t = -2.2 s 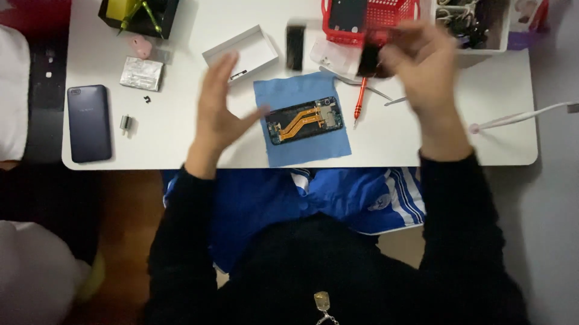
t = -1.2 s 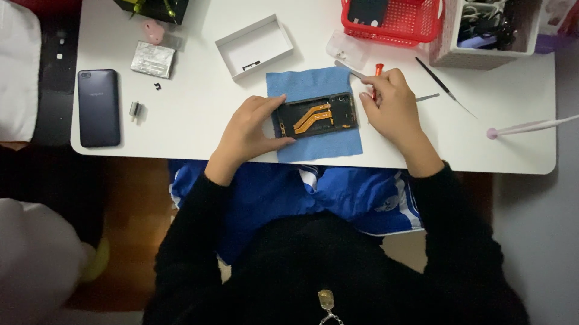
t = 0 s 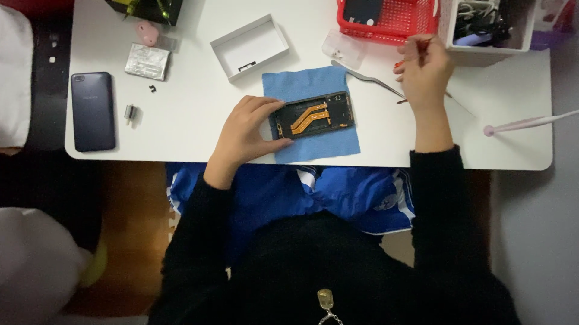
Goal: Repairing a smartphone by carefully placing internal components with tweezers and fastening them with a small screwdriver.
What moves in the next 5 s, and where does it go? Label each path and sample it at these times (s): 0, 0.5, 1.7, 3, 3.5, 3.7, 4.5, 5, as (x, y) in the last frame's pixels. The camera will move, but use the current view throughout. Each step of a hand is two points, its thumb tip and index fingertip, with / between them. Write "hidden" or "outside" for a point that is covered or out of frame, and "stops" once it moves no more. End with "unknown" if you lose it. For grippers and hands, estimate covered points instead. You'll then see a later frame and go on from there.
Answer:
opened smartphone with orange flex cables: (312, 117) (311, 117) (312, 116) (314, 106) (315, 98) (315, 98) (312, 90) (312, 90)
black phone midframe: (312, 117) (311, 117) (312, 116) (314, 105) (315, 97) (315, 97) (312, 89) (312, 90)
left hand: (291, 140)/(284, 103) (291, 140)/(283, 104) (291, 139)/(281, 106) (288, 125)/(280, 105) (284, 115)/(278, 105) (284, 112)/(278, 106) (279, 107)/(277, 102) (275, 105)/(273, 110)
right hand: (410, 42)/(409, 43) (406, 42)/(416, 33) (328, 127)/(333, 93) (337, 114)/(337, 83) (350, 89)/(351, 89) (350, 87)/(353, 92) (309, 93)/(295, 98) (282, 101)/(277, 105)

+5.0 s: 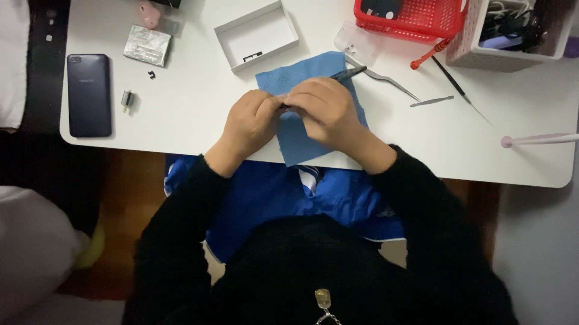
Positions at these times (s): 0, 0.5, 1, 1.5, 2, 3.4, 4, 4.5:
opened smartphone with orange flex cables: (322, 88) (315, 88) (305, 93) (307, 98) (296, 84) (287, 105) (283, 93) (293, 91)
black phone midframe: (322, 88) (315, 88) (305, 93) (307, 98) (296, 83) (287, 105) (283, 93) (293, 91)
left hand: (281, 100)/(279, 106) (281, 96)/(281, 90) (283, 101)/(284, 91) (271, 90)/(274, 84) (262, 81)/(259, 71) (270, 97)/(274, 94) (274, 98)/(285, 102) (288, 114)/(270, 92)
right hand: (288, 97)/(283, 102) (295, 94)/(292, 93) (297, 98)/(296, 98) (320, 106)/(338, 98) (318, 79)/(326, 79) (292, 88)/(279, 66) (292, 137)/(293, 57) (310, 128)/(310, 60)

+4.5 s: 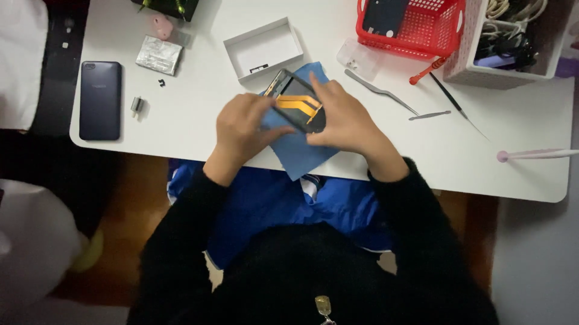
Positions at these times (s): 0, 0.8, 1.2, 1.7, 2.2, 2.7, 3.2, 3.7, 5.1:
opened smartphone with orange flex cables: (297, 104) (298, 122) (299, 124) stops
black phone midframe: (297, 104) (298, 122) (299, 124) stops
left hand: (291, 125)/(275, 104) (286, 148)/(263, 70) (288, 143)/(279, 90) (289, 144)/(281, 94) (290, 147)/(282, 96) (289, 149)/(282, 96) (287, 148)/(278, 98) (290, 147)/(279, 107) (289, 146)/(277, 109)
right hand: (312, 140)/(313, 75) (324, 148)/(299, 99) (330, 144)/(300, 100) (333, 141)/(306, 100) (333, 145)/(309, 103) (334, 146)/(310, 105) (333, 147)/(312, 107) (331, 148)/(312, 106) (331, 143)/(333, 107)

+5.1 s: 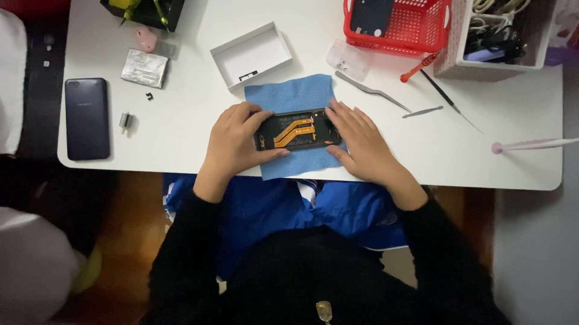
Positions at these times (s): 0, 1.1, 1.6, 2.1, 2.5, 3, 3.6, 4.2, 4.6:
silver curved tweezers: (374, 91) (374, 91) (374, 91) (374, 91) (379, 102) (379, 109) (439, 43) (389, 41) (382, 43)
small flat metal pry tool: (422, 112) (425, 109) (443, 114) (446, 116) stops
left hand: (284, 152)/(270, 115) (282, 148)/(271, 109) (285, 147)/(271, 109) (287, 147)/(272, 111) (283, 151)/(273, 114) (283, 152)/(273, 117) (292, 127)/(286, 96) (328, 75)/(338, 58) (330, 78)/(333, 72)
right hand: (326, 147)/(326, 110) (427, 131)/(425, 118) (440, 128)/(442, 114) (410, 121)/(415, 102) (381, 109)/(384, 105) (385, 105)/(385, 109) (414, 58)/(419, 59) (376, 46)/(395, 34) (367, 54)/(382, 40)

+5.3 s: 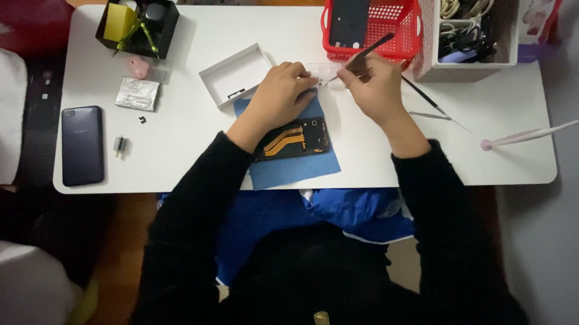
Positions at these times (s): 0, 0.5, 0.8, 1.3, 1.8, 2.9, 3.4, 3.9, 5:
silver curved tweezers: (360, 56) (353, 64) (355, 63) (364, 73) (361, 82) (355, 80) (355, 80) (356, 77) (346, 121)
left hand: (315, 92)/(317, 81) (315, 93)/(317, 82) (313, 94)/(317, 81) (306, 93)/(309, 84) (310, 136)/(310, 115) (309, 138)/(309, 117) (313, 135)/(320, 115) (320, 133)/(321, 120) (234, 154)/(230, 146)
right hand: (338, 71)/(345, 66) (334, 73)/(339, 68) (335, 73)/(340, 67) (339, 92)/(344, 87) (342, 100)/(348, 98) (343, 99)/(347, 96) (344, 98)/(348, 95) (347, 96)/(351, 93) (370, 121)/(387, 136)

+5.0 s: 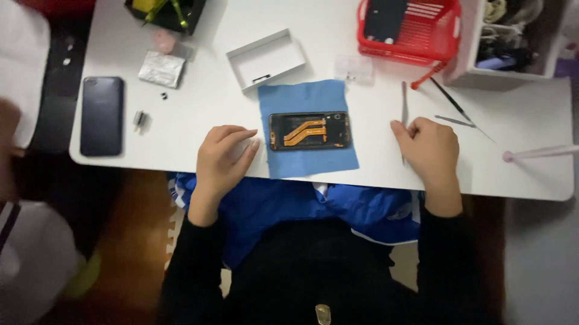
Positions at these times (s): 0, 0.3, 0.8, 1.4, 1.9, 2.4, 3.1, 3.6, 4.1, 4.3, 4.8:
small red screwdriver: (428, 75) (433, 75) (426, 111) (424, 98) (386, 79) (373, 89) (368, 92) (370, 95) (368, 89) (373, 94) (367, 98)
silver curved tweezers: (404, 120) (442, 145) stops
left hand: (259, 140)/(257, 131) (263, 140)/(257, 130) (261, 139)/(256, 132) (298, 139)/(300, 122) (342, 95)/(343, 93) (331, 121)/(334, 106) (331, 121)/(332, 104) (339, 106)/(365, 94) (374, 98)/(372, 89) (375, 102)/(374, 88) (373, 103)/(363, 103)
right hand: (397, 122)/(412, 139) (427, 84)/(451, 78) (430, 100)/(421, 105) (419, 100)/(426, 74) (381, 80)/(372, 81) (368, 84)/(364, 93) (360, 89)/(360, 96) (343, 103)/(366, 102) (374, 97)/(375, 84) (371, 98)/(374, 82) (364, 96)/(368, 86)

